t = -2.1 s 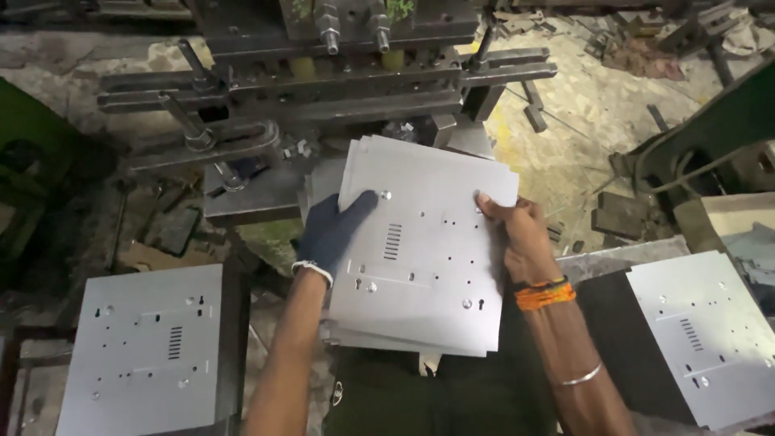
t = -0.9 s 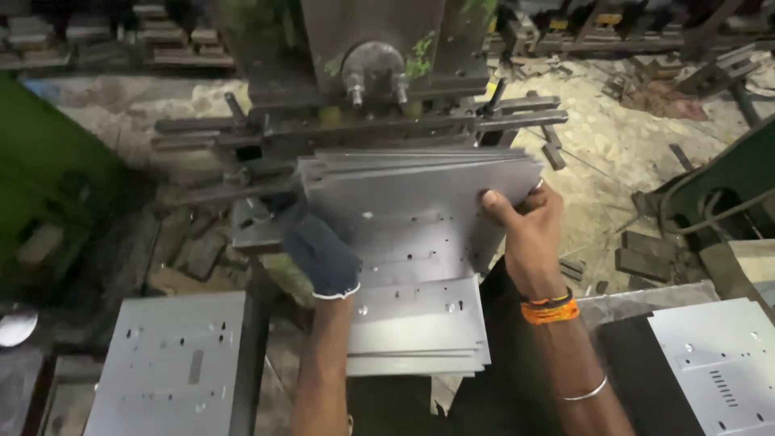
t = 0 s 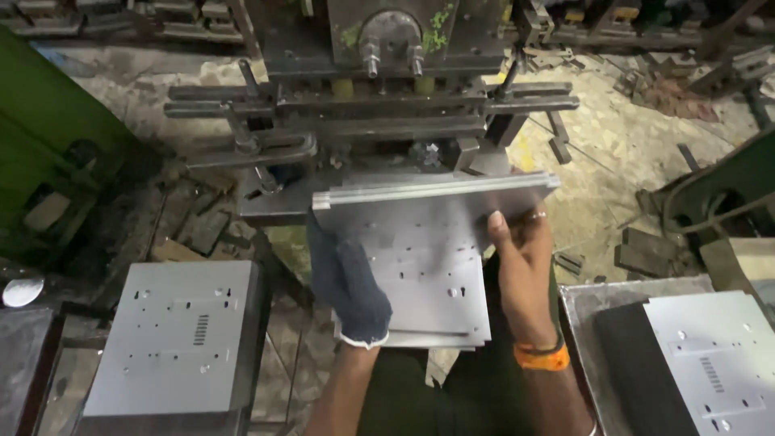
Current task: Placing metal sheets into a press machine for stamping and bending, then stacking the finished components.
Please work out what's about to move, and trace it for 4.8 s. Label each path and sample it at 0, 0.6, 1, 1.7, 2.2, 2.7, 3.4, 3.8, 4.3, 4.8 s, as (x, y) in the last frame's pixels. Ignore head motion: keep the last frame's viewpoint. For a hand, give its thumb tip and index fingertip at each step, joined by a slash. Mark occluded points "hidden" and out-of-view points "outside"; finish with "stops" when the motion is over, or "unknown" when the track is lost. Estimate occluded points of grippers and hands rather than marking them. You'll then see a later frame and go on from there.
bunch of punched metal sheets: (426, 218) (431, 214) (556, 269) (764, 382) (754, 371) (756, 359) (713, 348) stops
bunch of punched metal sheets: (424, 291) (424, 291) (424, 291) (424, 291) (424, 291) (424, 291) (424, 291) (403, 250) (412, 257) (430, 267)
left hand: (346, 241)/(313, 208) (322, 220)/(309, 200) (462, 244)/(466, 219) (684, 373)/(660, 386) (719, 383)/(720, 388) (693, 366)/(690, 371) (348, 218)/(320, 204) (378, 225)/(328, 199) (394, 231)/(347, 191) (415, 229)/(381, 185)
right hand: (498, 214)/(517, 183) (488, 227)/(488, 224) (615, 249)/(602, 272) outside outside (774, 341)/outside (460, 231)/(466, 233) (455, 227)/(458, 227) (476, 240)/(474, 231) (498, 243)/(485, 237)

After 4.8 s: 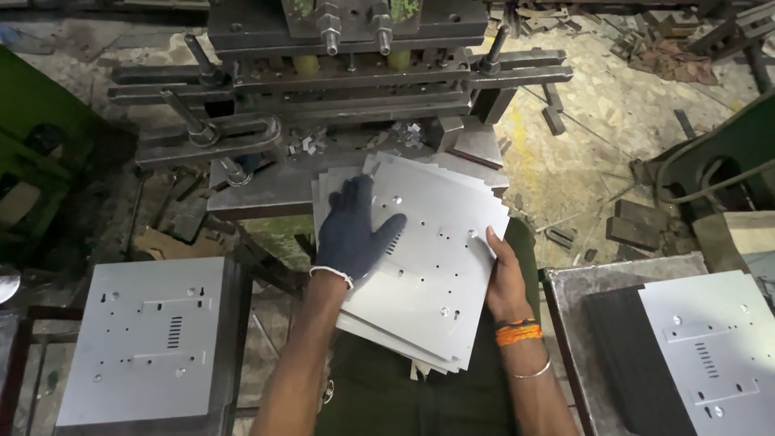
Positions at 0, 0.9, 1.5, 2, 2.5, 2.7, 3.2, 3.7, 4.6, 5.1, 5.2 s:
bunch of punched metal sheets: (418, 260) (421, 256) (416, 258) (413, 240) (397, 163) (392, 180) (395, 206) (390, 189) (394, 193) (388, 198) (401, 208)
left hand: (401, 221)/(362, 173) (367, 164)/(357, 187) (358, 170)/(352, 198) (348, 147)/(346, 162) (258, 146)/(270, 120) (245, 177)/(258, 137) (258, 216)/(252, 195) (247, 222)/(244, 203) (238, 197)/(243, 182) (259, 185)/(259, 170) (273, 181)/(276, 173)
right hand: (490, 230)/(476, 223) (477, 246)/(488, 222) (466, 232)/(477, 221) (468, 218)/(483, 202) (462, 184)/(504, 138) (460, 205)/(495, 164) (468, 220)/(489, 195) (448, 200)/(475, 165) (441, 214)/(449, 206) (448, 215)/(454, 210) (464, 222)/(469, 216)

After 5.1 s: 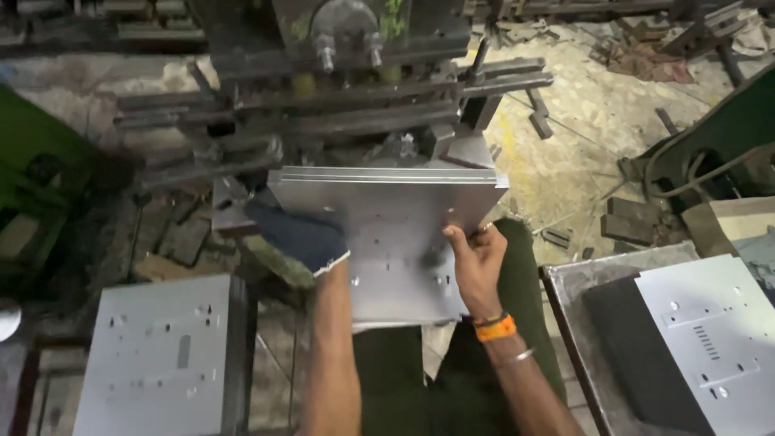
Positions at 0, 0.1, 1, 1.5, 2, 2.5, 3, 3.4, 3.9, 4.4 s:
bunch of punched metal sheets: (390, 218) (403, 227) (774, 371) (742, 333) (754, 330) (749, 328) (728, 322) stops
bunch of punched metal sheets: (400, 291) (400, 291) (400, 291) (400, 291) (400, 291) (400, 291) (400, 291) (401, 238) (399, 238) (422, 112)
left hand: (266, 214)/(264, 200) (279, 210)/(281, 202) (740, 352)/(731, 363) (695, 341)/(705, 338) (740, 316)/(766, 322) (712, 317)/(729, 323) (505, 221)/(507, 230) (337, 238)/(300, 236) (340, 221)/(341, 231) (323, 149)/(325, 146)
right hand: (449, 232)/(454, 226) (465, 237)/(469, 231) outside outside outside outside (553, 215)/(551, 209) (433, 225)/(451, 221) (437, 222)/(439, 210) (473, 152)/(481, 132)

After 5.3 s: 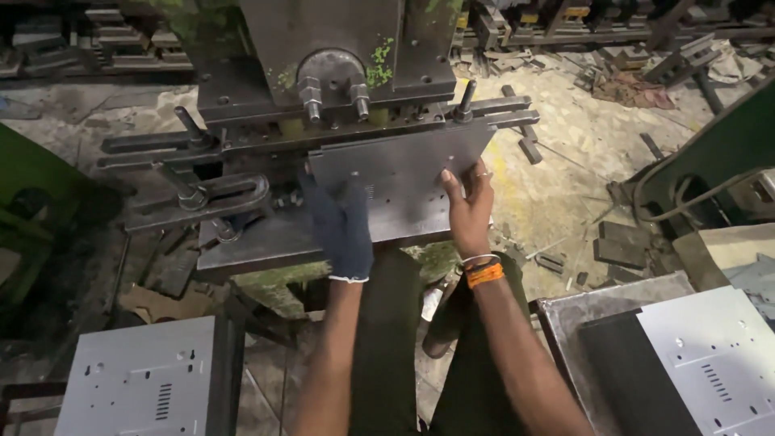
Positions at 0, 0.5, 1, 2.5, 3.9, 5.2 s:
bunch of punched metal sheets: (397, 184) (400, 186) (401, 184) (397, 188) (762, 374) outside
left hand: (353, 191)/(300, 171) (354, 184)/(340, 171) (348, 186)/(344, 179) (326, 190)/(326, 176) (687, 381)/(687, 379) (366, 354)/(389, 318)
right hand: (446, 174)/(460, 151) (446, 175)/(450, 175) (448, 177)/(450, 179) (444, 182)/(449, 184) (768, 338)/outside (458, 320)/(476, 290)

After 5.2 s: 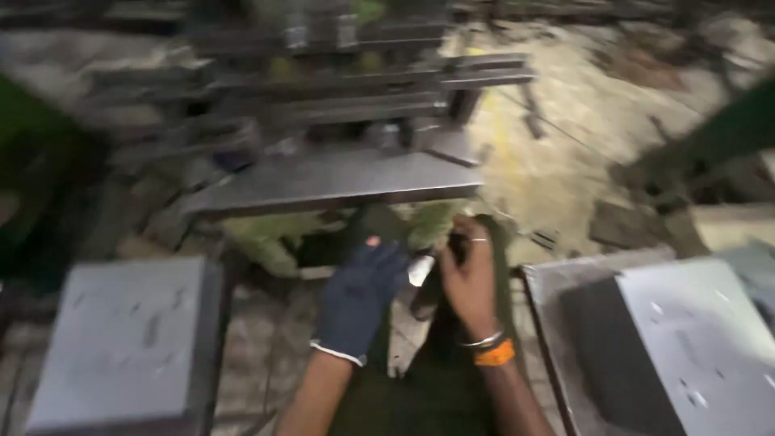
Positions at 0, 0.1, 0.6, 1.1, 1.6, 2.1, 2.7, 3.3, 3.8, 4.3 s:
single punched metal sheet: (121, 339) (121, 339) (121, 339) (121, 339) (121, 339) (121, 339) (113, 301) (99, 300) (260, 228) (335, 118)
left hand: (355, 273)/(377, 244) (267, 287)/(287, 253) (28, 367)/(55, 334) (50, 345)/(40, 316) outside (31, 327)/outside (19, 317)/(13, 348) outside (149, 271)/(185, 267) (271, 127)/(282, 130)
right hand: (441, 246)/(459, 220) (341, 258)/(355, 224) (165, 332)/(168, 304) (180, 303)/(185, 283) (155, 331)/(159, 300) (177, 322)/(193, 300) (166, 339)/(176, 322) (157, 344)/(181, 327) (306, 211)/(304, 209) (387, 98)/(387, 104)

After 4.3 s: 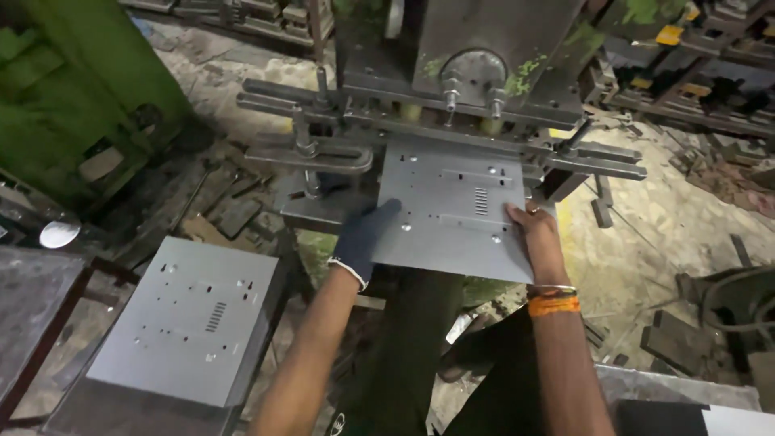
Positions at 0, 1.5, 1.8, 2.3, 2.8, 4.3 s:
single punched metal sheet: (452, 208) (450, 209) (450, 237) (476, 283) (445, 220) (402, 283)
left hand: (395, 206)/(400, 208) (384, 198)/(388, 196) (378, 230)/(397, 214) (420, 278)/(434, 258) (393, 194)/(407, 187) (198, 296)/(209, 293)
right hand: (511, 206)/(507, 209) (498, 203)/(503, 201) (478, 225)/(504, 207) (450, 261)/(476, 186) (505, 221)/(498, 216) (469, 285)/(482, 273)

